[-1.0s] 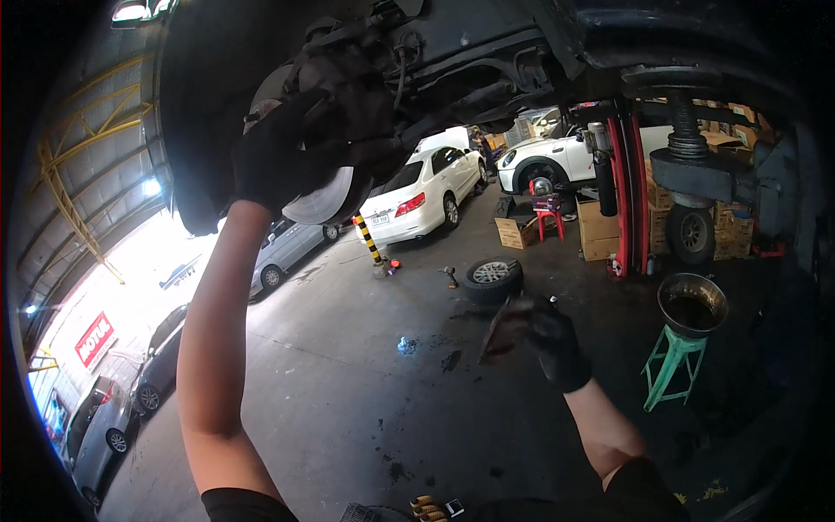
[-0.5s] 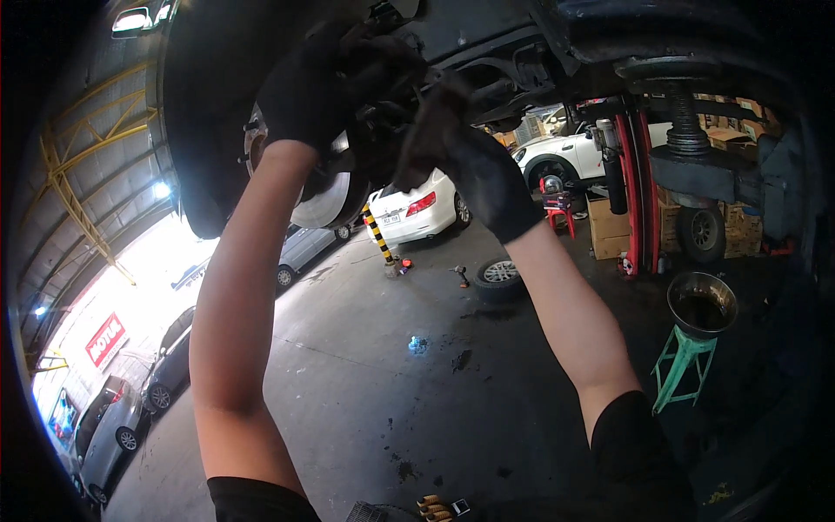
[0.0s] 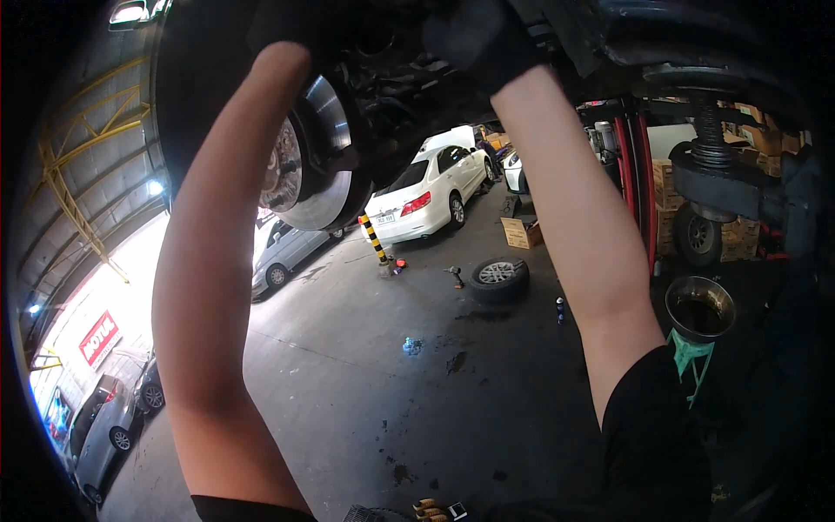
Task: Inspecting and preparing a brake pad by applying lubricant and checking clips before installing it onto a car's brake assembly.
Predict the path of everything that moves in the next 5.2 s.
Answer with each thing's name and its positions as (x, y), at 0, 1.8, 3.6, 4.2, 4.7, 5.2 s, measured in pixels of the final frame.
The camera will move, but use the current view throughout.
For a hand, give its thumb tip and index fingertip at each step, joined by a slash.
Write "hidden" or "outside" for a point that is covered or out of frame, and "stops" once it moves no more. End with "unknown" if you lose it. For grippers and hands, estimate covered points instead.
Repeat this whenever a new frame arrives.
brake pad: hidden (249, 125) (281, 112) (303, 102) (325, 89) (335, 90)
dark metal brake caliper: (369, 23) hidden (334, 11) (337, 7) (340, 6) (366, 3)
right hand: outside (311, 62)/(324, 52) (332, 79)/(367, 68) (348, 79)/(366, 67) (360, 71)/(385, 48) (351, 83)/(378, 63)

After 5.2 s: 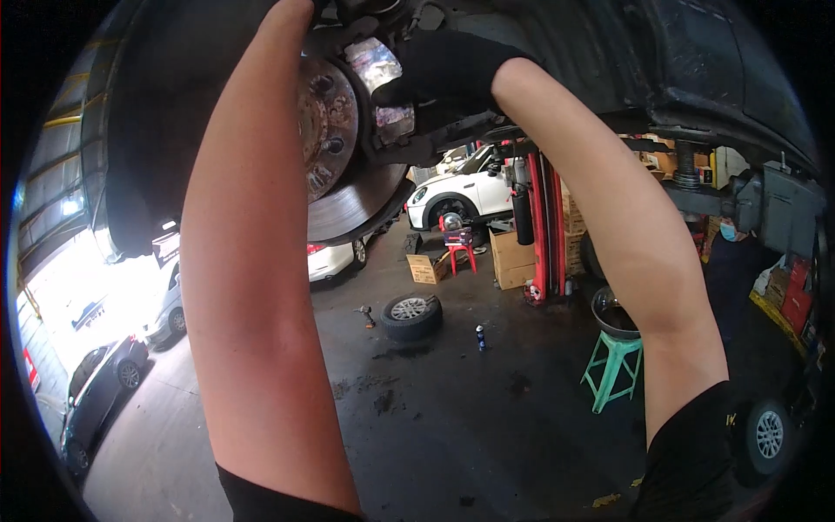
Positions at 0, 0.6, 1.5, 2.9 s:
dark metal brake caliper: (365, 7) outside outside outside
right hand: (360, 89)/(386, 74) (374, 65)/(392, 67) outside outside

